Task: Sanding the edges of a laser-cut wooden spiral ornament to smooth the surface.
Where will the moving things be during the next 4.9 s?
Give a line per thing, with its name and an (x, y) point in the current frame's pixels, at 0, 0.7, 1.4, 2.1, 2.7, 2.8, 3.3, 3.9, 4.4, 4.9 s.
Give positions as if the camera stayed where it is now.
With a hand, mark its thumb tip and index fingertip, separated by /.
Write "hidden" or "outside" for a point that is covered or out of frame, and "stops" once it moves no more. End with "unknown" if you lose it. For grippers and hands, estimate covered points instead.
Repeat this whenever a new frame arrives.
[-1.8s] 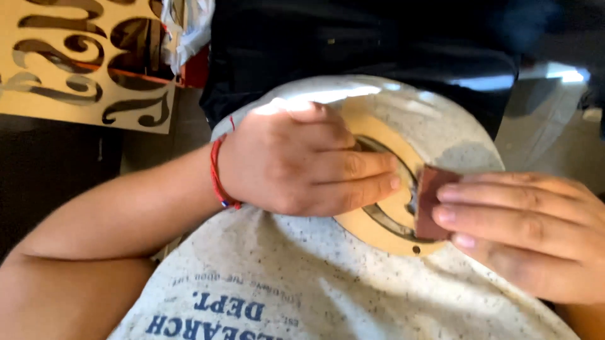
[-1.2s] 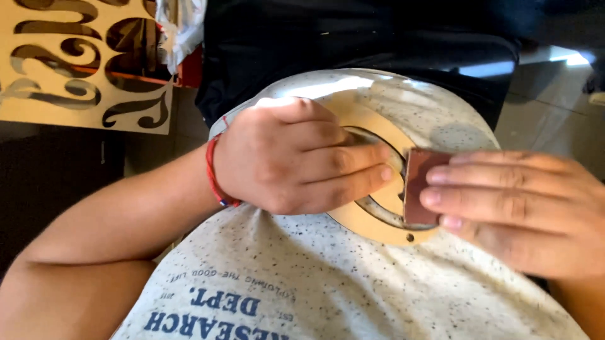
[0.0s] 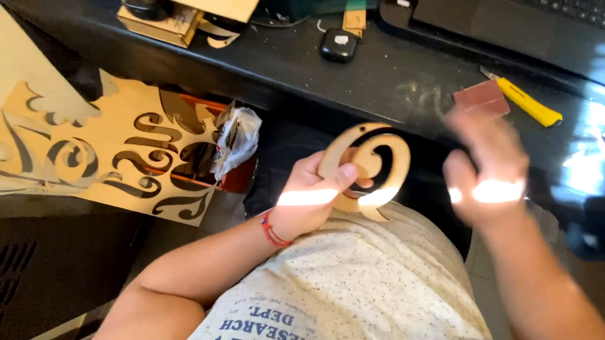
wooden spiral ornament: (367, 170) (369, 188) (388, 155) (432, 170) (454, 171) (452, 165) (392, 132) (418, 139) (430, 166) (428, 147)
reddish-brown sandpaper piece: (481, 100) (481, 100) (481, 100) (481, 100) (481, 100) (481, 100) (460, 122) (387, 165) (389, 172) (377, 178)
left hand: (355, 167)/(362, 155) (383, 158)/(394, 152) (382, 202)/(390, 185) (377, 222)/(390, 199) (380, 181)/(382, 193) (367, 171)/(375, 185) (326, 138)/(342, 170) (353, 149)/(361, 182) (374, 174)/(365, 168) (362, 168)/(378, 179)
right hand: (453, 159)/(449, 129) (382, 223)/(386, 226) (418, 198)/(420, 224) (422, 214)/(411, 219) (374, 226)/(406, 243) (372, 217)/(403, 223) (439, 140)/(444, 100) (410, 157)/(418, 161) (423, 187)/(395, 170) (387, 182)/(390, 175)

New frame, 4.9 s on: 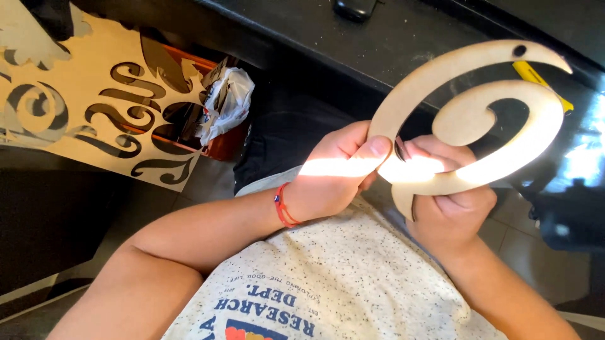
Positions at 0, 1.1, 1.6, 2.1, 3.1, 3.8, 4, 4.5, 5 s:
wooden spiral ornament: (465, 123) (467, 195) (434, 148) (400, 145) (398, 145) (435, 182) (444, 185) (426, 63) (436, 79)
reddish-brown sandpaper piece: (406, 153) (412, 172) (405, 171) (414, 144) (390, 159) (394, 189) (399, 193) (472, 166) (454, 171)
left hand: (386, 141)/(399, 155) (392, 140)/(386, 161) (390, 121)/(405, 157) (401, 133)/(404, 157) (392, 129)/(387, 159) (386, 119)/(393, 155) (384, 118)/(383, 154) (387, 116)/(383, 124) (396, 131)/(375, 139)
right hand: (407, 159)/(412, 152) (424, 177)/(423, 179) (398, 178)/(410, 195) (397, 167)/(388, 175) (400, 178)/(388, 176) (407, 200)/(404, 193) (438, 202)/(424, 188) (489, 173)/(481, 169) (440, 185)/(443, 172)

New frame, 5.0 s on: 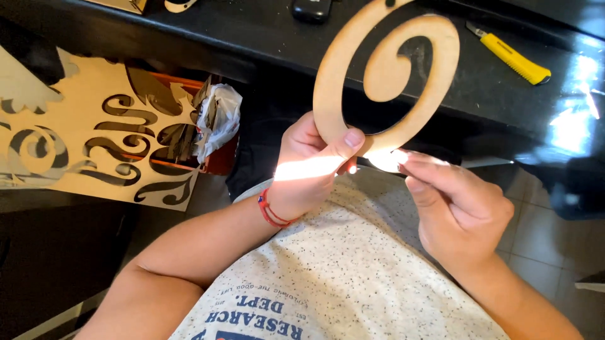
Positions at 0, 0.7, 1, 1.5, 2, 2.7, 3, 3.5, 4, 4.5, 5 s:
wooden spiral ornament: (388, 77) (387, 82) (352, 57) (364, 71) (384, 65) (371, 66) (379, 69) (381, 80) (394, 103) (408, 124) (421, 130)
reddish-brown sandpaper piece: (408, 166) (405, 169) (400, 168) (408, 166) (406, 160) (443, 155) (413, 170) (414, 159) (432, 150) (474, 141) (483, 117)
left hand: (358, 132)/(342, 142) (363, 138)/(351, 146) (338, 117)/(331, 135) (349, 133)/(340, 143) (355, 119)/(342, 137) (348, 125)/(335, 135) (352, 131)/(342, 140) (361, 136)/(351, 150) (368, 147)/(363, 146) (377, 147)/(349, 165) (379, 158)/(351, 160)
right hand: (411, 178)/(413, 164) (405, 175)/(410, 171) (433, 176)/(426, 179) (426, 169)/(425, 158) (417, 166)/(418, 166) (464, 169)/(470, 168) (435, 185)/(435, 181) (417, 172)/(423, 164) (455, 147)/(450, 116) (484, 150)/(515, 112) (472, 127)/(468, 146)

